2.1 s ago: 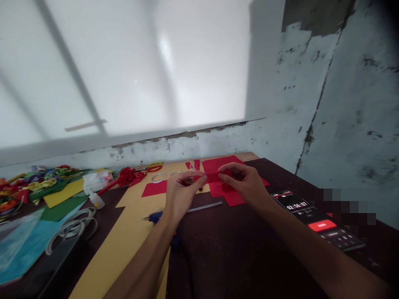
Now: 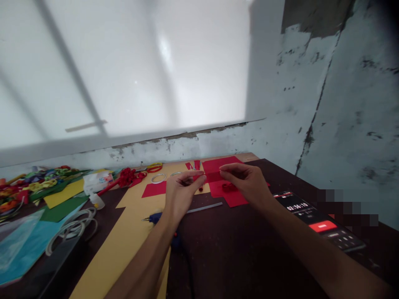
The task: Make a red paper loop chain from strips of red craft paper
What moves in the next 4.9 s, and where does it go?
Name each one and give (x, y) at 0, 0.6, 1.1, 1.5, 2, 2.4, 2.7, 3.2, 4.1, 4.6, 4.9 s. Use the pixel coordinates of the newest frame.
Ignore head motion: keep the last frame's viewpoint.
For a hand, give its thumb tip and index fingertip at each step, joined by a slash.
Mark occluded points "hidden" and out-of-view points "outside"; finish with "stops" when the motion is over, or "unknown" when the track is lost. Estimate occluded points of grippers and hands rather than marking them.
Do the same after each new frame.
small red paper strip: (213, 176) (213, 192) (215, 217) (215, 219) (216, 215) (218, 216) (217, 214) (218, 218) (217, 218) (214, 216) (212, 216)
left hand: (207, 177)/(204, 174) (210, 193)/(209, 193) (209, 217)/(211, 218) (208, 221)/(211, 217) (206, 218)/(215, 220) (210, 216)/(213, 217) (215, 218)/(212, 217) (204, 223)/(215, 221) (212, 226)/(213, 219) (204, 217)/(209, 219) (203, 217)/(207, 217)
right hand: (221, 173)/(220, 170) (220, 187)/(218, 186) (228, 212)/(222, 213) (227, 215)/(222, 216) (227, 215)/(221, 216) (227, 214)/(221, 218) (221, 219)/(221, 217) (233, 219)/(226, 215) (229, 222)/(223, 219) (222, 215)/(220, 215) (225, 214)/(221, 214)

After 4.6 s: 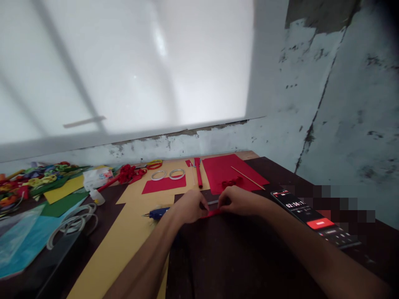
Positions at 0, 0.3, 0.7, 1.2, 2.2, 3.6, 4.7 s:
small red paper strip: (213, 213) (212, 212) (212, 213) (212, 214) (218, 211) (218, 211) (213, 178)
left hand: (204, 214)/(209, 216) (203, 213)/(206, 214) (203, 214)/(207, 214) (203, 214)/(207, 213) (202, 215)/(215, 216) (206, 213)/(210, 213) (213, 175)/(218, 184)
right hand: (221, 211)/(220, 212) (225, 210)/(221, 211) (222, 210)/(220, 210) (221, 210)/(220, 210) (227, 210)/(225, 209) (232, 210)/(226, 210) (220, 174)/(218, 172)

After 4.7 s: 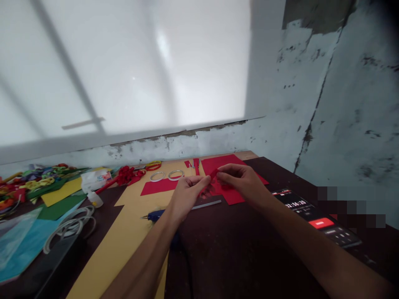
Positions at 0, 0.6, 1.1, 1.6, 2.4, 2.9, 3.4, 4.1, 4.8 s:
left hand: (211, 176)/(216, 185) (212, 176)/(212, 174) (211, 177)/(212, 175) (211, 178)/(214, 185) (211, 178)/(210, 191) (212, 180)/(213, 191) (214, 182)/(215, 191) (213, 182)/(215, 190) (217, 186)/(218, 180)
right hand: (218, 174)/(217, 173) (219, 175)/(215, 170) (218, 175)/(214, 168) (217, 178)/(213, 170) (215, 179)/(212, 174) (215, 179)/(213, 180) (217, 178)/(214, 181) (217, 179)/(215, 182) (220, 176)/(218, 178)

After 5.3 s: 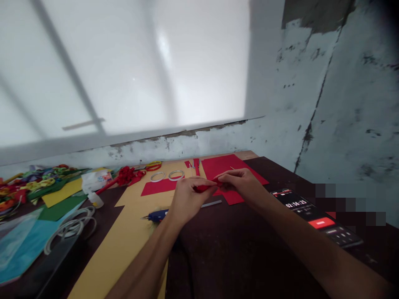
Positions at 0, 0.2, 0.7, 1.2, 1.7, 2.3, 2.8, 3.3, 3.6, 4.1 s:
small red paper strip: (209, 184) (210, 183) (210, 178) (211, 176) (211, 177) (212, 175) (211, 176) (211, 175) (211, 175) (212, 172)
left hand: (216, 187)/(220, 184) (215, 186)/(217, 184) (213, 180)/(213, 180) (213, 178)/(211, 178) (212, 179)/(212, 177) (209, 176)/(209, 174) (210, 178)/(210, 175) (208, 176)/(207, 173) stops
right hand: (219, 178)/(216, 181) (218, 176)/(213, 178) (215, 178)/(215, 175) (215, 177)/(215, 171) (215, 177)/(215, 171) (218, 173)/(217, 167) (216, 177)/(214, 172) (219, 175)/(217, 167) (219, 174)/(217, 167) (222, 171)/(221, 166)

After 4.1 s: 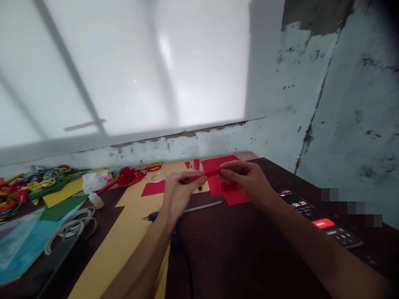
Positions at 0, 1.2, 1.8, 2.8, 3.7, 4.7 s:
left hand: (208, 177)/(205, 174) (200, 171)/(199, 168) (207, 176)/(206, 177) (206, 180)/(203, 176) (208, 179)/(207, 180) (211, 181)/(211, 185)
right hand: (223, 172)/(221, 167) (224, 165)/(222, 163) (222, 171)/(219, 165) (222, 174)/(219, 172) (219, 175)/(216, 173) (217, 178)/(216, 178)

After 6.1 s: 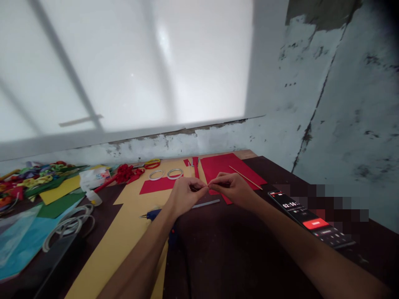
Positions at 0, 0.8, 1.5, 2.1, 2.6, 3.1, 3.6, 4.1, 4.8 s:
left hand: (209, 187)/(209, 193) (207, 185)/(207, 190) (205, 185)/(206, 190) (206, 186)/(206, 187) (203, 185)/(202, 186) (205, 187)/(207, 187) (205, 189)/(205, 192) (206, 192)/(205, 194) (207, 192)/(208, 194)
right hand: (210, 186)/(207, 188) (211, 184)/(208, 185) (212, 184)/(209, 184) (214, 181)/(212, 181) (214, 180)/(214, 181) (211, 188)/(210, 192) stops

